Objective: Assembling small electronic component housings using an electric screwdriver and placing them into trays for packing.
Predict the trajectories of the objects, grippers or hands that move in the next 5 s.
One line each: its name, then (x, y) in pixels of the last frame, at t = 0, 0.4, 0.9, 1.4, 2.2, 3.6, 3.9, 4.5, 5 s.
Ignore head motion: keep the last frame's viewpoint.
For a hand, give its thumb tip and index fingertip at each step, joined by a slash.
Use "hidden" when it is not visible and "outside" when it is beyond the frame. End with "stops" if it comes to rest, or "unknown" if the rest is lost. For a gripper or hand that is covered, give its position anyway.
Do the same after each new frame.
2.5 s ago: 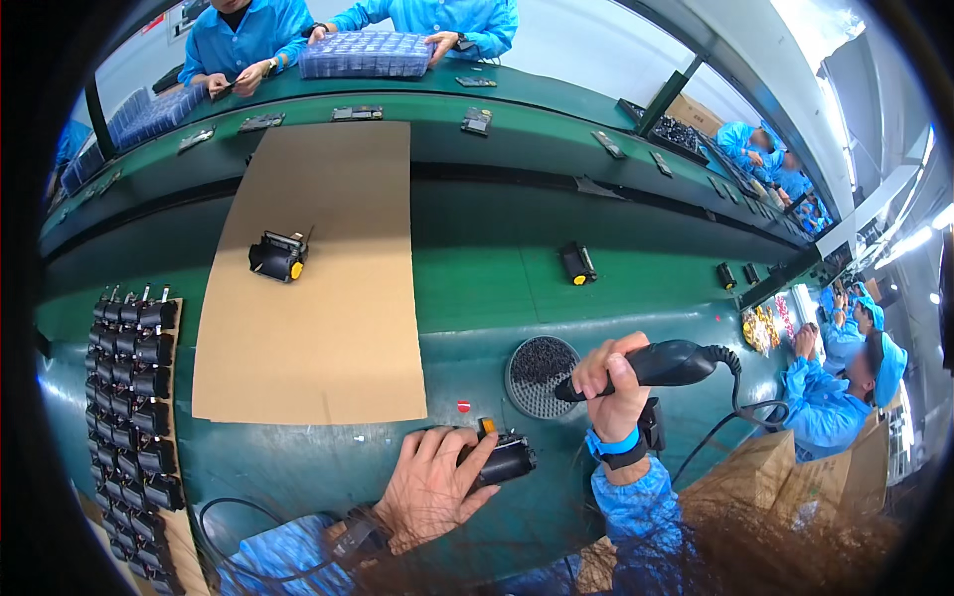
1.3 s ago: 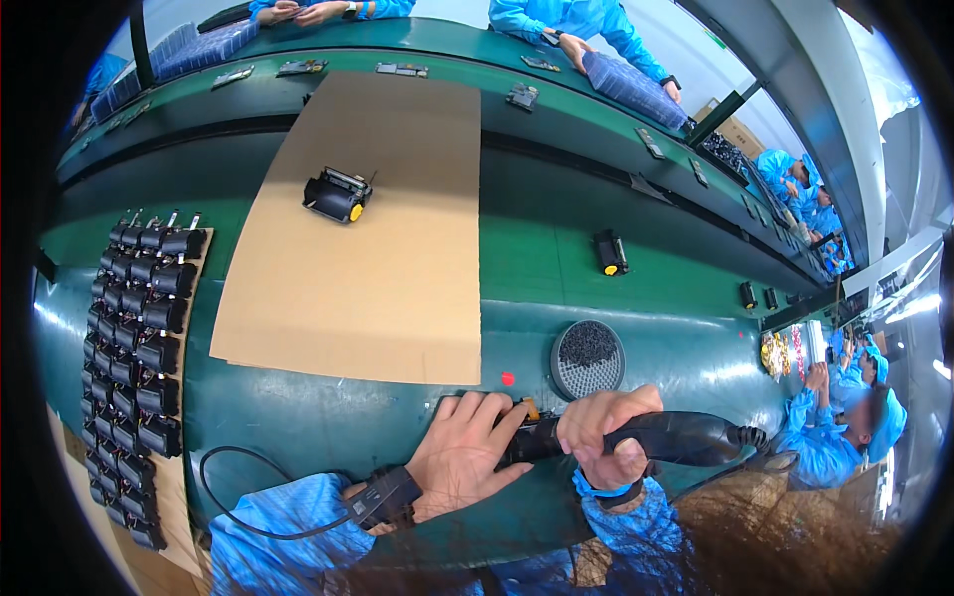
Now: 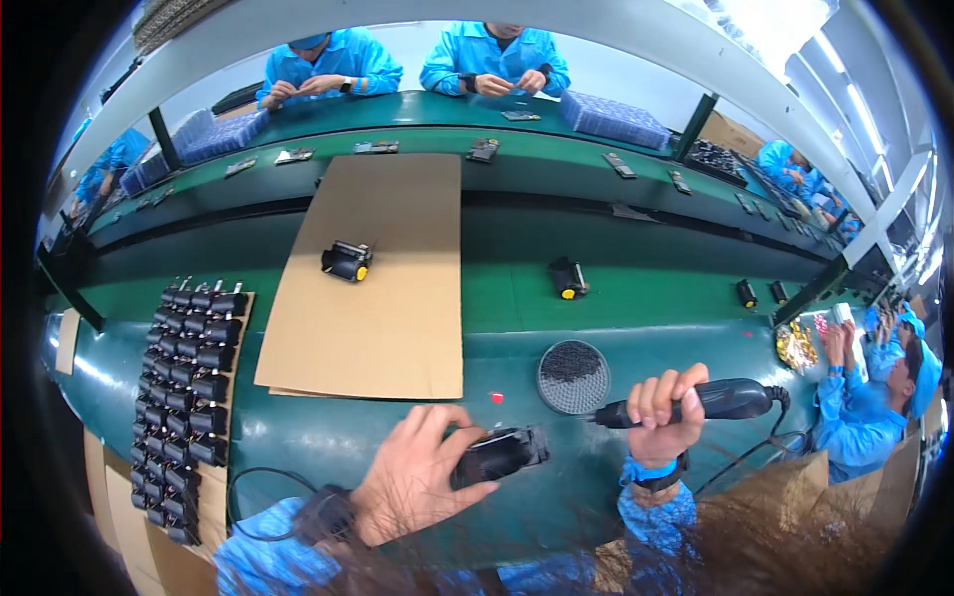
black electric screwdriver: (708, 401) (698, 406) (710, 412) (710, 416) (640, 362) (655, 371) (675, 378) (648, 416) (628, 421)
black component housing with yellow gear: (493, 457) (433, 484) (211, 490) (207, 477) stops
black component housing with yellow gear: (566, 279) (566, 279) (566, 279) (566, 279) (547, 433) (530, 440) stops
left hand: (482, 486)/(479, 436) (429, 517)/(449, 481) (226, 505)/(192, 472) (396, 386)/(394, 326) (528, 469)/(521, 416) (519, 481)/(524, 432) stops
right hand: (691, 391)/(684, 394) (698, 386)/(689, 395) (711, 396)/(698, 404) (693, 403)/(689, 400) (608, 383)/(619, 357) (684, 397)/(616, 362) (715, 414)/(642, 367) (686, 455)/(599, 403) (659, 461)/(576, 415)

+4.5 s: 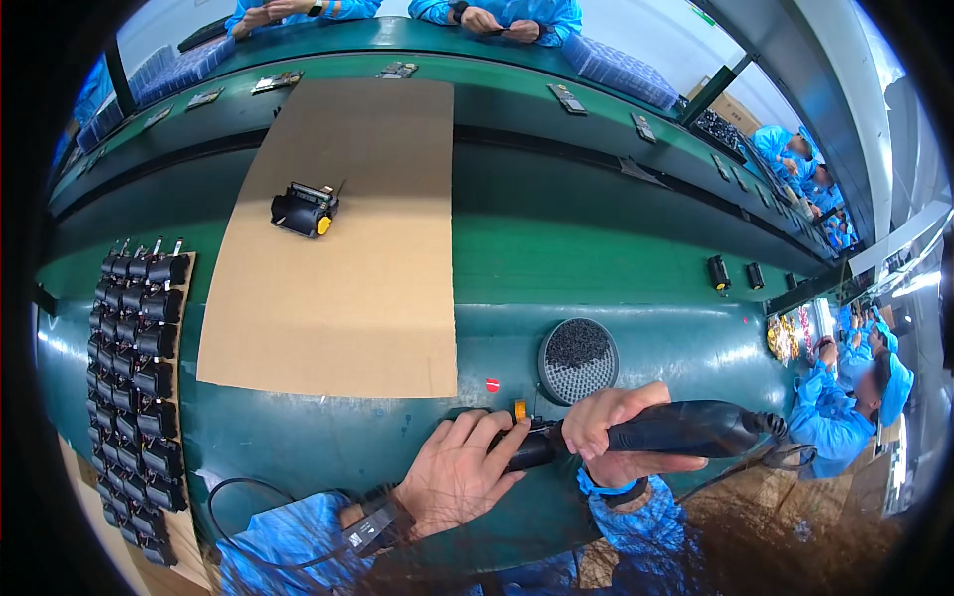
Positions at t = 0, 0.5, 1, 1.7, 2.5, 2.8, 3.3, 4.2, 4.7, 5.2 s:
black electric screwdriver: (678, 429) (657, 435) (699, 372) (678, 366) (648, 449) (633, 450) (653, 414) (709, 396) (715, 404) (702, 405)
black component housing with yellow gear: (525, 446) (525, 445) (526, 445) (526, 447) (511, 448) (509, 449) (519, 446) (458, 556) (179, 563) (180, 546)
left hand: (517, 477)/(523, 426) (515, 477)/(523, 425) (513, 474)/(521, 425) (513, 476)/(519, 424) (512, 476)/(509, 419) (515, 475)/(509, 416) (513, 471)/(514, 412) (455, 546)/(481, 501) (201, 551)/(150, 514) (219, 515)/(169, 469)
right hand: (712, 472)/(624, 412) (687, 480)/(596, 423) (738, 417)/(672, 355) (708, 404)/(642, 351) (688, 495)/(599, 432) (672, 499)/(580, 439) (706, 451)/(621, 403) (747, 395)/(704, 378) (751, 405)/(708, 385) (737, 430)/(676, 394)

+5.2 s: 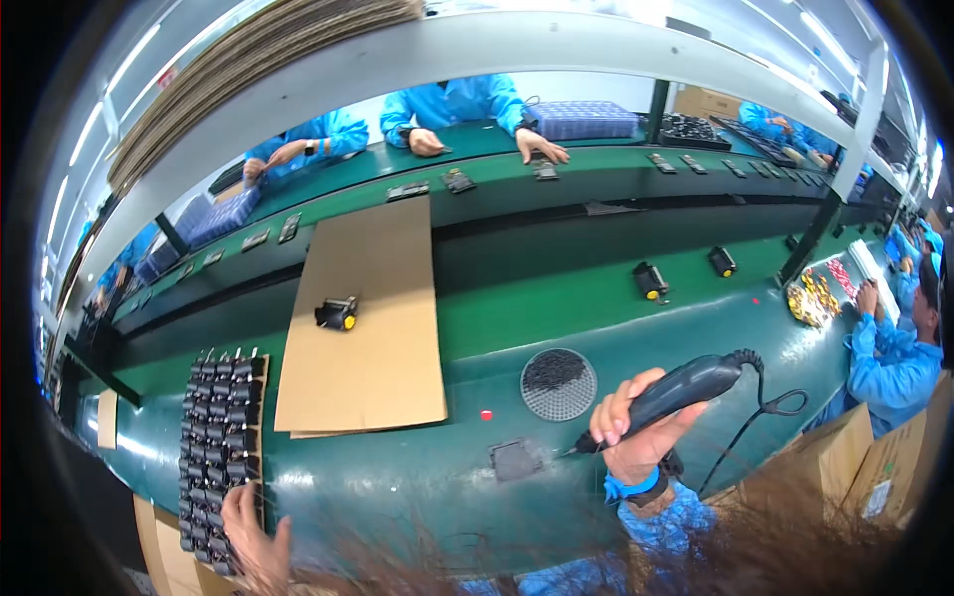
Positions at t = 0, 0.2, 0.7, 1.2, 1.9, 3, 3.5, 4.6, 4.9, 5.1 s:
black electric screwdriver: (668, 395) (693, 413) (695, 403) (706, 397) (664, 370) (651, 406) (608, 423) (656, 365) (654, 360) (648, 359)
black component housing with yellow gear: (650, 280) (650, 280) (639, 292) (569, 352) (516, 455) (514, 456) hidden (510, 456) stops
left hand: (284, 528)/(248, 487) (439, 474)/(430, 422) (636, 300)/(663, 285) (562, 398)/(558, 339) (517, 497)/(514, 446) (522, 494)/(515, 452) unknown
right hand: (719, 411)/(637, 391) (734, 434)/(650, 406) (732, 432)/(656, 393) (746, 419)/(671, 390) (708, 399)/(627, 359) (702, 435)/(612, 393) (658, 456)/(567, 412) (704, 388)/(638, 354) (693, 376)/(636, 346) (685, 376)/(630, 348)

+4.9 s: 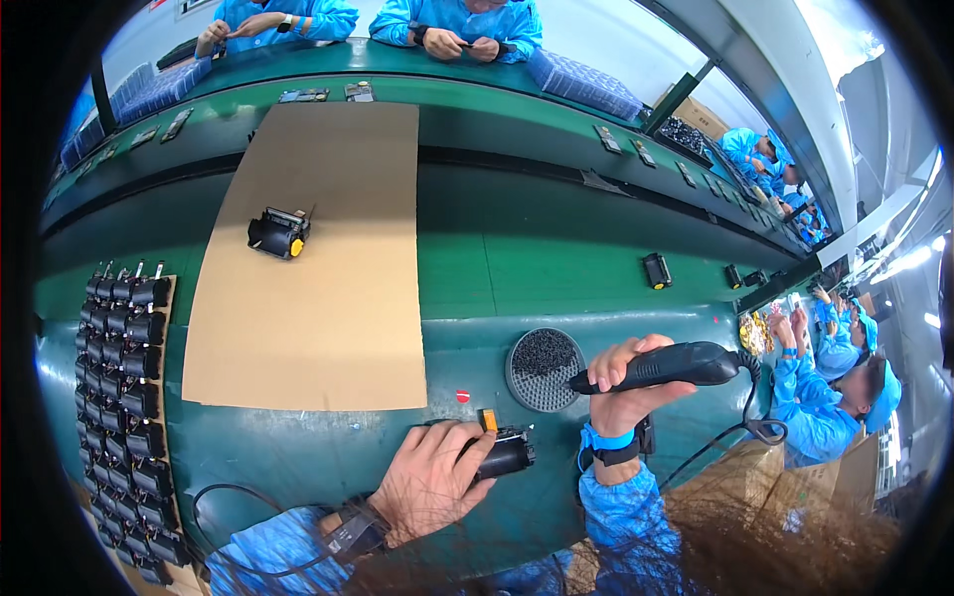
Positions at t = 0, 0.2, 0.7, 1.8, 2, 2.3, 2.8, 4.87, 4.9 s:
black electric screwdriver: (663, 367) (658, 365) (657, 361) (614, 432) (609, 444) (593, 455) (592, 455) hidden hidden
black component housing with yellow gear: (499, 453) (498, 453) (494, 454) (490, 454) (489, 454) (487, 458) (483, 453) (177, 572) (177, 572)
right hand: (701, 392)/(643, 346) (695, 391)/(637, 347) (696, 389)/(633, 338) (666, 470)/(570, 418) (656, 485)/(560, 425) (634, 502)/(543, 442) (635, 492)/(541, 437) (629, 352)/(614, 367) (625, 352)/(613, 368)

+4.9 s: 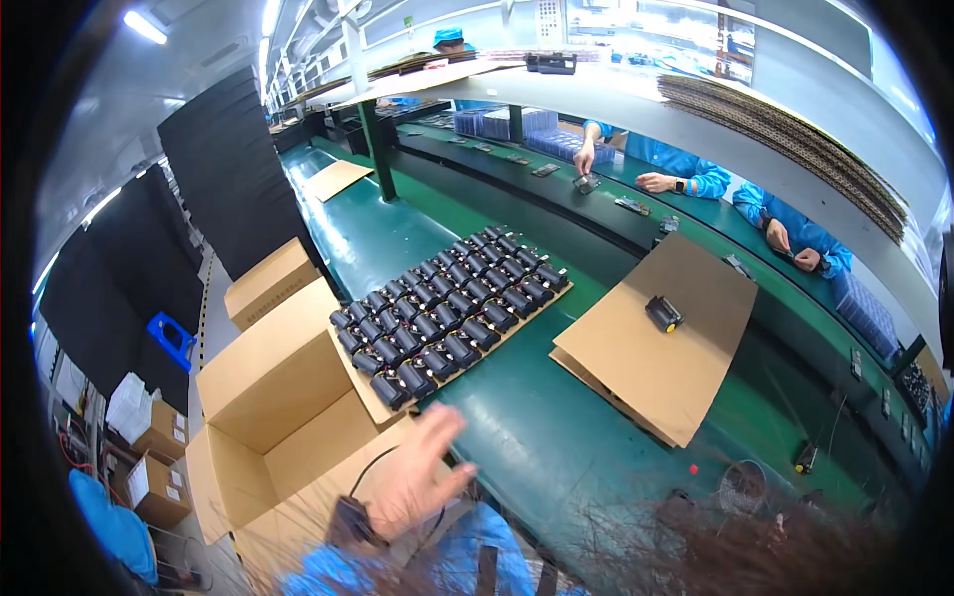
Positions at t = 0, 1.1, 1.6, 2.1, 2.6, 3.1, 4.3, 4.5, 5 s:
black electric screwdriver: hidden (741, 521) (801, 545) (788, 542) (788, 546) (811, 540) (791, 498) (801, 498) (769, 520)
black component housing with yellow gear: (805, 456) (805, 456) (805, 456) (776, 442) (700, 498) (675, 505) stops
right hand: (778, 518)/(763, 530) (739, 517)/(748, 532) (795, 537)/(804, 524) (779, 537)/(794, 522) (787, 559)/(781, 527) (821, 562)/(800, 518) (793, 526)/(775, 481) (804, 535)/(791, 483) (774, 564)/(755, 499)

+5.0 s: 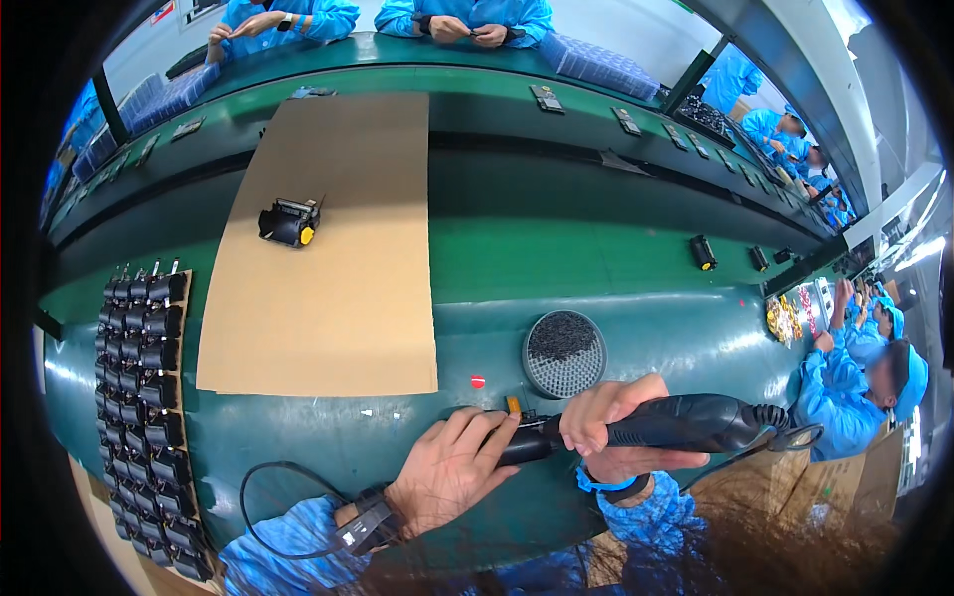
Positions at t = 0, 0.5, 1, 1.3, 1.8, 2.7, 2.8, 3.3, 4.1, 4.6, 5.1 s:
black electric screwdriver: (668, 423) (647, 434) (641, 414) (694, 350) (677, 339) (660, 425) (657, 427) (639, 429) (631, 436) (616, 426) (704, 378)
right hand: (719, 470)/(623, 409) (684, 490)/(589, 417) (686, 467)/(587, 405) (735, 386)/(665, 327) (717, 368)/(646, 324) (718, 461)/(620, 409) (710, 472)/(613, 414) (689, 473)/(585, 414) (676, 485)/(571, 426) (668, 470)/(566, 405) (726, 347)/(691, 365)

